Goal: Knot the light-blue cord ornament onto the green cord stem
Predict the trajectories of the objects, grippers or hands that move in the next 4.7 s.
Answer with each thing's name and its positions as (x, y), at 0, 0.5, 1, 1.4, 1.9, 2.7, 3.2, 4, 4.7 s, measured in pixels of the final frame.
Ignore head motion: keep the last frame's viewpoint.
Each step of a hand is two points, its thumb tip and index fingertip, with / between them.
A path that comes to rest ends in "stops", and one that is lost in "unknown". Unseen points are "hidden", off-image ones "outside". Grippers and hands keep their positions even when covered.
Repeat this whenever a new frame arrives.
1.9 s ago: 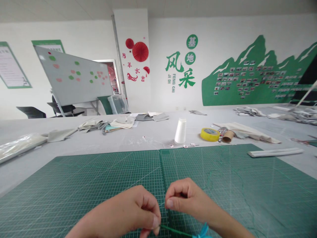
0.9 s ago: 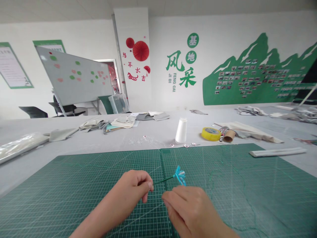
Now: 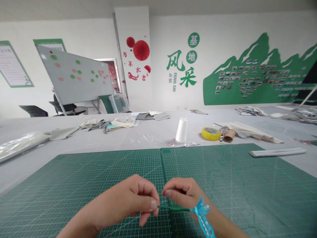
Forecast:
light-blue cord ornament on green cord stem: (198, 212) (195, 233) (157, 198) (175, 175) (180, 170) (193, 234) (158, 196) (178, 172) (197, 234)
left hand: (159, 206)/(156, 219) (153, 217)/(155, 232) (148, 197)/(147, 211) (150, 182)/(147, 193) (155, 180)/(152, 190) (151, 220)/(152, 234) (148, 194)/(147, 207) (155, 180)/(151, 190) (153, 220)/(152, 234)
right hand: (164, 192)/(163, 201) (166, 196)/(167, 207) (168, 200)/(166, 212) (169, 198)/(168, 212) (168, 190)/(162, 200) (165, 195)/(167, 205) (169, 198)/(166, 210) (171, 194)/(167, 206) (165, 192)/(162, 200)

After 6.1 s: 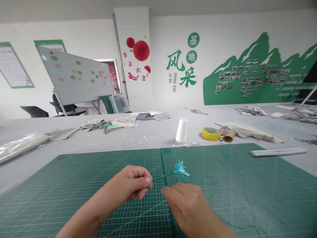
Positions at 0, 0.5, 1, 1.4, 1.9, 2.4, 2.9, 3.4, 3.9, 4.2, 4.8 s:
light-blue cord ornament on green cord stem: (178, 171) (196, 221) (189, 229) (174, 186) (175, 172) (187, 186) (195, 233) (186, 223) (176, 181) (176, 173) (192, 200)
left hand: (155, 178)/(151, 188) (156, 212)/(152, 224) (150, 217)/(149, 229) (147, 192)/(145, 203) (150, 181)/(147, 191) (157, 190)/(152, 201) (150, 221)/(148, 233) (147, 211)/(147, 224) (150, 189)/(146, 201) (152, 182)/(148, 193) (156, 200)/(151, 211)
right hand: (171, 193)/(167, 205) (165, 190)/(161, 196) (165, 194)/(167, 205) (171, 197)/(169, 208) (169, 198)/(169, 213) (170, 192)/(164, 202) (163, 198)/(161, 206) (167, 195)/(169, 207) (172, 199)/(167, 209) (170, 199)/(171, 215) (167, 192)/(162, 200)

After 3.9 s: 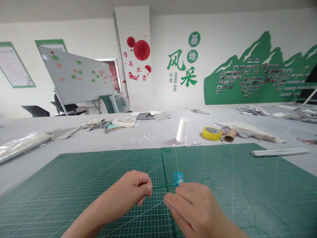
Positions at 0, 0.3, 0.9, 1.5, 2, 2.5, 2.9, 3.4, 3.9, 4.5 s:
light-blue cord ornament on green cord stem: (177, 180) (177, 172) (193, 200) (187, 227) (175, 184) (174, 173) (184, 177) (197, 232) (178, 210) (174, 175)
left hand: (151, 189)/(147, 200) (152, 182)/(148, 192) (157, 199)/(152, 210) (148, 215)/(147, 227) (147, 192)/(146, 204) (151, 182)/(146, 193) (157, 187)/(152, 197) (151, 220)/(147, 233) (148, 200)/(145, 214) (148, 182)/(144, 195)
right hand: (173, 199)/(167, 208) (170, 199)/(171, 214) (167, 191)/(163, 200) (166, 196)/(167, 205) (170, 193)/(167, 202) (168, 200)/(170, 214) (170, 193)/(165, 203) (164, 198)/(163, 206) (169, 192)/(170, 204) (169, 197)/(166, 207)

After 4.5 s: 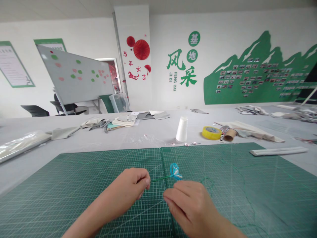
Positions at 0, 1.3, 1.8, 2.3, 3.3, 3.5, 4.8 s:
light-blue cord ornament on green cord stem: (174, 174) (194, 207) (185, 222) (174, 176) (178, 174) (177, 173) (187, 173)
left hand: (148, 181)/(144, 193) (158, 202)/(151, 215) (147, 210)/(146, 225) (148, 186)/(148, 196) (161, 184)/(156, 190) (159, 180)/(154, 189) (168, 181)/(164, 195)
right hand: (169, 196)/(166, 205) (166, 191)/(164, 201) (166, 195)/(167, 204) (169, 193)/(168, 206) (173, 189)/(168, 199) (170, 191)/(167, 202) (170, 178)/(168, 181)

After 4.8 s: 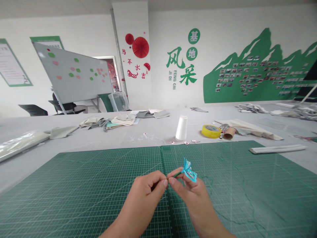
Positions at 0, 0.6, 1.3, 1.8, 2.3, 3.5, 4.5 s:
light-blue cord ornament on green cord stem: (186, 171) (184, 169) (179, 162) (180, 162) (181, 160) (191, 187) (198, 198)
left hand: (167, 180)/(163, 195) (166, 179)/(163, 194) (167, 175)/(162, 188) (166, 178)/(163, 184) (165, 179)/(160, 181) (162, 185)/(164, 194) (169, 185)/(165, 198)
right hand: (169, 177)/(167, 180) (168, 176)/(165, 179) (168, 178)/(166, 179) (168, 175)/(169, 183) (168, 176)/(169, 183) (166, 182)/(167, 189) (175, 177)/(180, 184)

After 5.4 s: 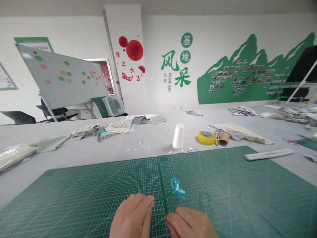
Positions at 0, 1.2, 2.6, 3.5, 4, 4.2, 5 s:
light-blue cord ornament on green cord stem: (175, 190) (204, 233) (177, 193) (201, 235) (191, 233) (171, 219) (179, 196)
left hand: (150, 203)/(155, 201) (170, 231)/(167, 237) (150, 206)/(155, 205) (163, 219)/(163, 233) (155, 217)/(159, 226) (152, 214)/(159, 222) (150, 207)/(156, 208)
right hand: (172, 217)/(171, 229) (173, 211)/(176, 216) (171, 220)/(170, 233) (175, 204)/(180, 210) (175, 209)/(180, 221) (176, 212)/(178, 222) (172, 219)/(173, 233)

